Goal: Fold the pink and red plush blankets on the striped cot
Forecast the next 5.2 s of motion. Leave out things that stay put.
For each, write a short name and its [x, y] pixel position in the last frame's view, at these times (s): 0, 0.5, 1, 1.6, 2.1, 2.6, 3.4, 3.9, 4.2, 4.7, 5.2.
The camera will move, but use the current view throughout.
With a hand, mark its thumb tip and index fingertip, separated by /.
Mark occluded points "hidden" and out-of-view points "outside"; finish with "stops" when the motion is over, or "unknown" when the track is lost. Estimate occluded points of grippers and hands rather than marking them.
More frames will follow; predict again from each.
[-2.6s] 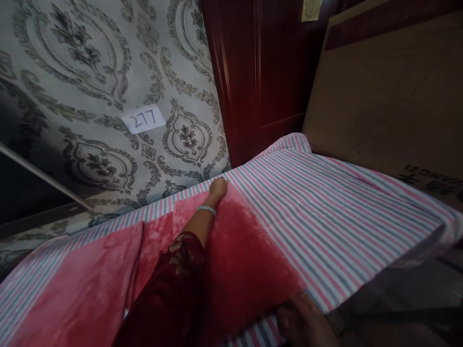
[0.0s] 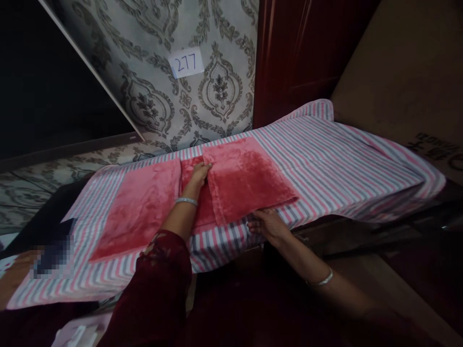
left hand: [217, 163]/[214, 165] [227, 210]/[221, 211] [224, 199]/[221, 197] [219, 202]/[223, 195] [221, 211]/[225, 207] [220, 218]/[226, 212] [205, 167]/[200, 163] [209, 153]/[203, 144] [209, 155]/[203, 147] [229, 197]/[230, 182] [232, 207]/[232, 191]
right hand: [249, 212]/[252, 212] [283, 199]/[277, 198] [271, 200]/[264, 190] [280, 189]/[277, 190] [289, 193]/[283, 193] [284, 198]/[279, 195] [225, 224]/[215, 208] [224, 218]/[212, 208] [221, 220]/[212, 209] [225, 221]/[218, 214] [262, 198]/[259, 182]

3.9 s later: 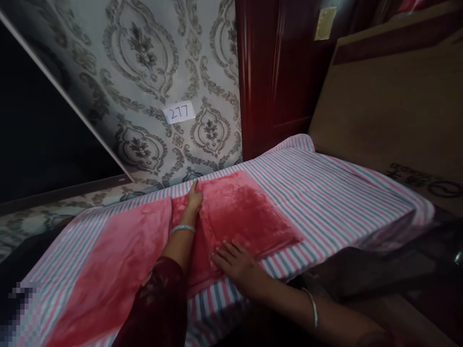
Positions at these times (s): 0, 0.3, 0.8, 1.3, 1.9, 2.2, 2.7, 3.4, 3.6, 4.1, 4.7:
left hand: [203, 190]/[197, 180] [204, 192]/[198, 183] [227, 242]/[228, 223] [231, 253]/[230, 233] [230, 257]/[230, 234] [233, 262]/[229, 235] [236, 267]/[232, 239] [235, 264]/[219, 236] [236, 266]/[223, 238] [228, 270]/[217, 248] [229, 261]/[230, 239]
right hand: [223, 269]/[209, 257] [220, 272]/[209, 258] [225, 275]/[216, 265] [263, 239]/[258, 219] [245, 206]/[246, 194] [219, 200]/[216, 189] [201, 208]/[199, 197] [202, 190]/[201, 187] [204, 190]/[203, 190] [197, 194]/[196, 193] [194, 208]/[191, 197]

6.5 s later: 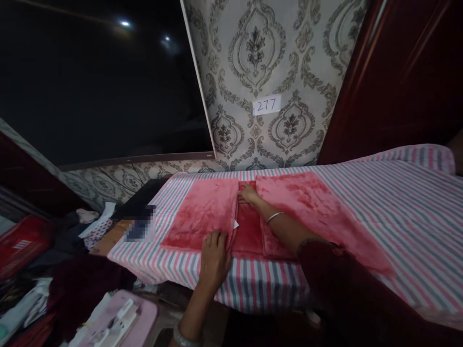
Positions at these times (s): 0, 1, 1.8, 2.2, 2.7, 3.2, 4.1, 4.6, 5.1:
pink-red plush blanket: [251, 217] [256, 215] [256, 215] [257, 216] [258, 217] [252, 219] [253, 220] [247, 212] [292, 212]
left hand: [224, 246]/[226, 234] [236, 244]/[243, 235] [237, 253]/[247, 233] [189, 222]/[184, 213] [182, 234]/[179, 231] [177, 250]/[178, 234] [183, 234]/[172, 233] [208, 213]/[199, 198] [350, 247]/[354, 237]
right hand: [236, 193]/[238, 184] [242, 189]/[240, 180] [242, 187]/[243, 176] [225, 209]/[231, 194] [214, 187]/[211, 180] [201, 185]/[206, 186] unknown

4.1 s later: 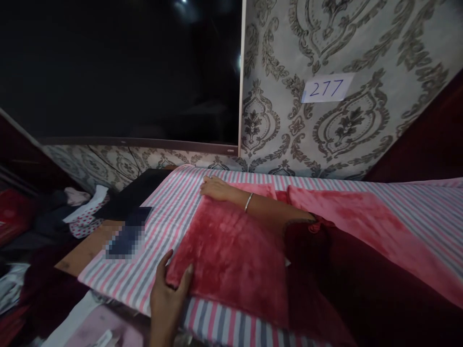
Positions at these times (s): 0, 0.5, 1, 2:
pink-red plush blanket: [293, 255] [301, 256] [350, 251] [379, 256]
left hand: [188, 265]/[172, 254] [249, 267]/[233, 235] outside [353, 299]/[308, 254]

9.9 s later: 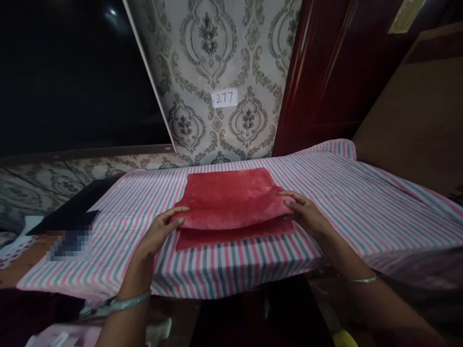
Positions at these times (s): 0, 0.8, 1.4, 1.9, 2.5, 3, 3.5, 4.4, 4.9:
left hand: [188, 217]/[188, 209] [187, 216]/[187, 209] [199, 192]/[191, 174] [198, 175]/[192, 170] [200, 181]/[190, 172] [198, 209]/[189, 195] unknown
right hand: [283, 201]/[279, 194] [286, 203]/[282, 197] [264, 179]/[265, 164] [259, 171]/[265, 165] [264, 178]/[269, 168] [281, 201]/[281, 189] [292, 212]/[289, 205] [288, 197]/[288, 209] [261, 165]/[259, 166]

